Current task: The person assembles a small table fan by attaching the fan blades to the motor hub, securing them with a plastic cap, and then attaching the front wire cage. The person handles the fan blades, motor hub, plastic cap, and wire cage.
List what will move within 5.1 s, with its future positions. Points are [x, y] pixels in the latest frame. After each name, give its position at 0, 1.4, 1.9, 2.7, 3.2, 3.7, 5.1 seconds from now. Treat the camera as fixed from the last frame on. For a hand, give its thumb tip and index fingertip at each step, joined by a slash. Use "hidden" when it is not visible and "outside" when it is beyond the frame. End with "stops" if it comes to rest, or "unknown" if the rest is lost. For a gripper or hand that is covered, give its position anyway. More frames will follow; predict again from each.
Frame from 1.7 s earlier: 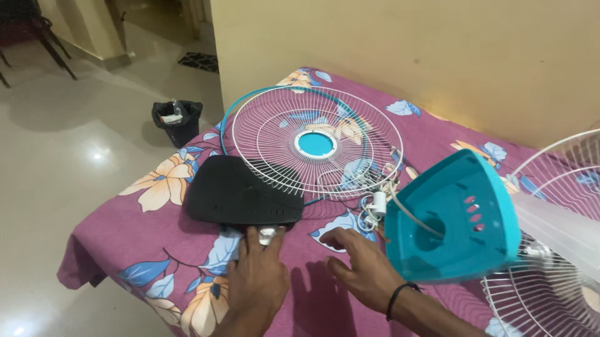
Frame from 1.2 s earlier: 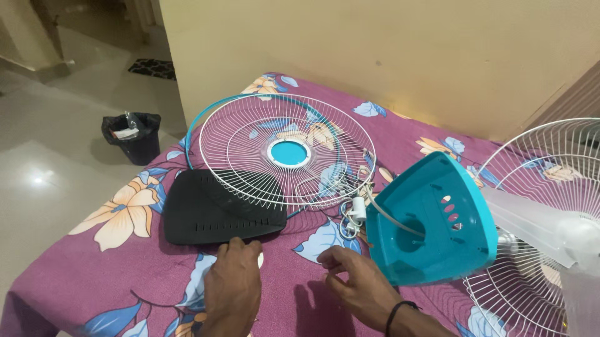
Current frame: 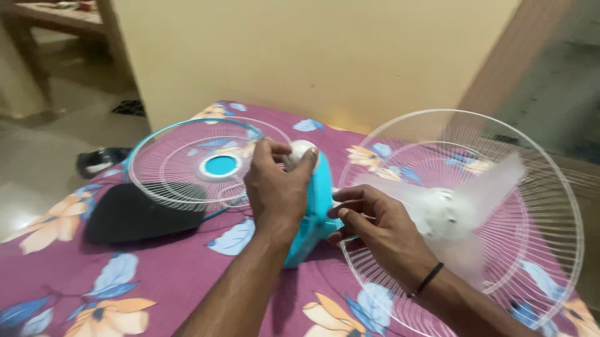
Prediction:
white plastic blade cap: [300, 154] [435, 230] [479, 263] [448, 249] [460, 230] [509, 235] [556, 257]
teal table fan body with rear wire cage: [361, 227] [361, 227] [361, 227] [393, 229] [384, 229] [354, 228] [395, 236]
translucent three-blade fan rotor: [442, 214] [442, 214] [438, 216] [454, 213] [451, 210] [451, 212] [467, 203]
left hand: [311, 149]/[285, 152] [452, 215]/[423, 225] [456, 223]/[429, 216] [405, 173]/[397, 157] [386, 177]/[381, 164] [434, 204]/[434, 171] [464, 213]/[458, 157]
right hand: [344, 209]/[334, 199] [452, 254]/[438, 256] [487, 260]/[474, 256] [454, 247]/[444, 246] [466, 227]/[457, 226] [520, 240]/[502, 231] [545, 230]/[532, 240]

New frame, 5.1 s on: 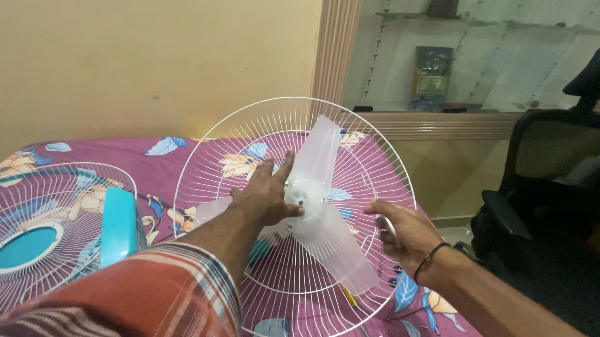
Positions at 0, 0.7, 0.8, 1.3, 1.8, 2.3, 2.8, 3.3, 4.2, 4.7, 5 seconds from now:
white plastic blade cap: [389, 227] [419, 242] [419, 244] [412, 236] [412, 242] hidden hidden hidden hidden hidden hidden
teal table fan body with rear wire cage: [264, 248] [267, 245] [267, 245] [254, 246] [241, 255] [239, 257] [245, 256] [252, 244] [280, 221] [271, 216] [271, 216]
translucent three-blade fan rotor: [305, 201] [305, 197] [304, 199] [283, 191] [283, 191] [283, 191] [283, 191] [283, 191] [298, 176] [291, 175] [300, 176]
left hand: [307, 212]/[290, 152] [307, 211]/[280, 154] [307, 212]/[280, 157] [241, 189]/[210, 146] [150, 217]/[139, 218] [141, 226]/[131, 222] [143, 224]/[128, 224] [241, 178]/[197, 131] [294, 167]/[287, 169] [283, 158]/[282, 165] [292, 166]/[290, 158]
right hand: [374, 205]/[371, 215] [404, 224]/[404, 237] [404, 226]/[401, 239] [401, 227]/[398, 236] [392, 223]/[390, 234] [393, 217]/[391, 223] [391, 213]/[390, 222] [392, 218]/[386, 225] [393, 193]/[406, 202] [311, 177]/[331, 193] [319, 182]/[333, 205]

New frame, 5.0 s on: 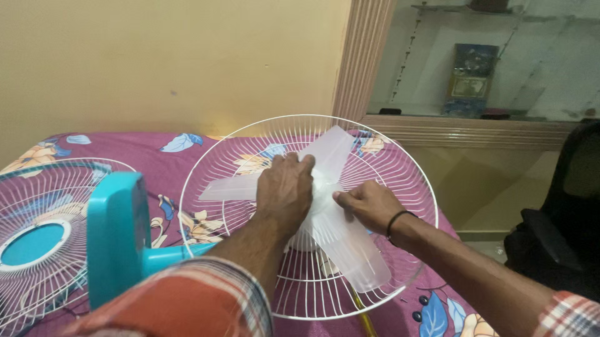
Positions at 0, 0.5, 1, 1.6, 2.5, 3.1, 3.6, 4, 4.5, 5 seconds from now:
white plastic blade cap: hidden hidden hidden hidden [380, 190] [358, 160] [321, 156] [293, 173] [294, 181] [293, 180]
translucent three-blade fan rotor: [319, 193] [321, 194] [322, 193] [313, 190] [302, 188] [292, 190] [288, 188] [288, 190] stops
left hand: [309, 177]/[308, 169] [305, 184]/[298, 182] [309, 186]/[301, 182] [312, 184]/[297, 170] [316, 197]/[283, 171] [312, 196]/[279, 172] [310, 196]/[280, 173] [310, 197]/[284, 180] [311, 198]/[280, 176] [313, 202]/[278, 176]
right hand: [338, 196]/[353, 221] [338, 191]/[357, 215] [337, 195]/[352, 222] [335, 197]/[347, 223] [373, 174]/[385, 176] [361, 148]/[340, 156] [317, 150]/[315, 150] [298, 176]/[291, 158] [299, 184]/[285, 174] [294, 183]/[300, 168]

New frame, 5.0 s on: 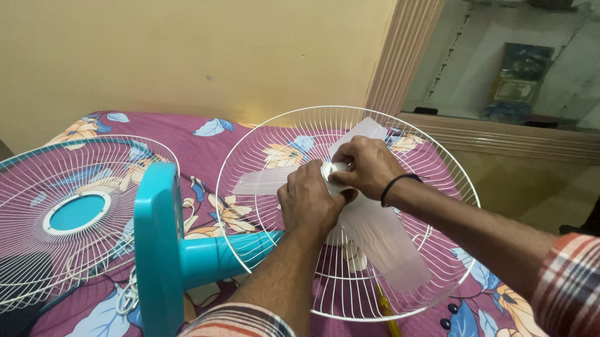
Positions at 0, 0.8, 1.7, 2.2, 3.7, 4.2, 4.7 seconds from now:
right hand: [335, 177]/[342, 162] [355, 163]/[338, 153] [333, 174]/[354, 169] [344, 181]/[335, 163] [349, 180]/[336, 162] [332, 179]/[344, 166] [329, 185]/[356, 175]

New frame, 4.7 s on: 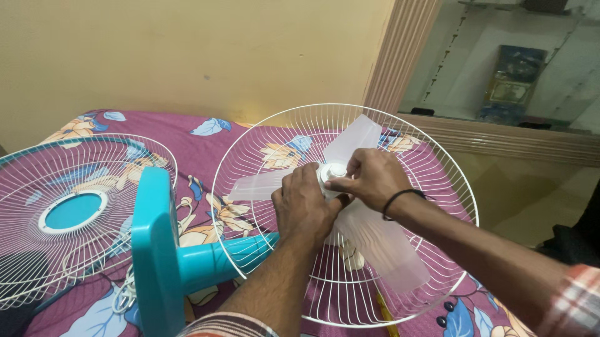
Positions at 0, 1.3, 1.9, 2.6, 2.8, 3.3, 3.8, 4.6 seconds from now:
left hand: [350, 202]/[313, 166] [337, 205]/[312, 169] [351, 201]/[313, 169] stops
right hand: [327, 187]/[354, 177] [327, 182]/[345, 174] [334, 184]/[322, 171] [340, 187]/[322, 179] [344, 187]/[324, 180] [340, 159]/[340, 142] [337, 183]/[329, 168] [330, 178]/[345, 171]

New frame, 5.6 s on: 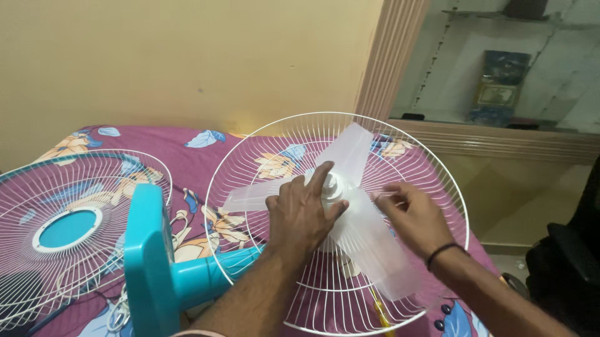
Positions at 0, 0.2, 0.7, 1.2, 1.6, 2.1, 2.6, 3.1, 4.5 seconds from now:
translucent three-blade fan rotor: [335, 197] [342, 199] [348, 201] [343, 203] [344, 202] stops
left hand: [346, 203]/[327, 165] [337, 186]/[332, 174] [353, 185]/[319, 179] [333, 188]/[347, 184] [346, 188]/[323, 177] [349, 181]/[313, 183] [330, 187]/[345, 187] [350, 182]/[325, 175] [352, 180]/[332, 185]
right hand: [379, 199]/[388, 191] [368, 220]/[379, 202] [374, 223]/[380, 207] stops

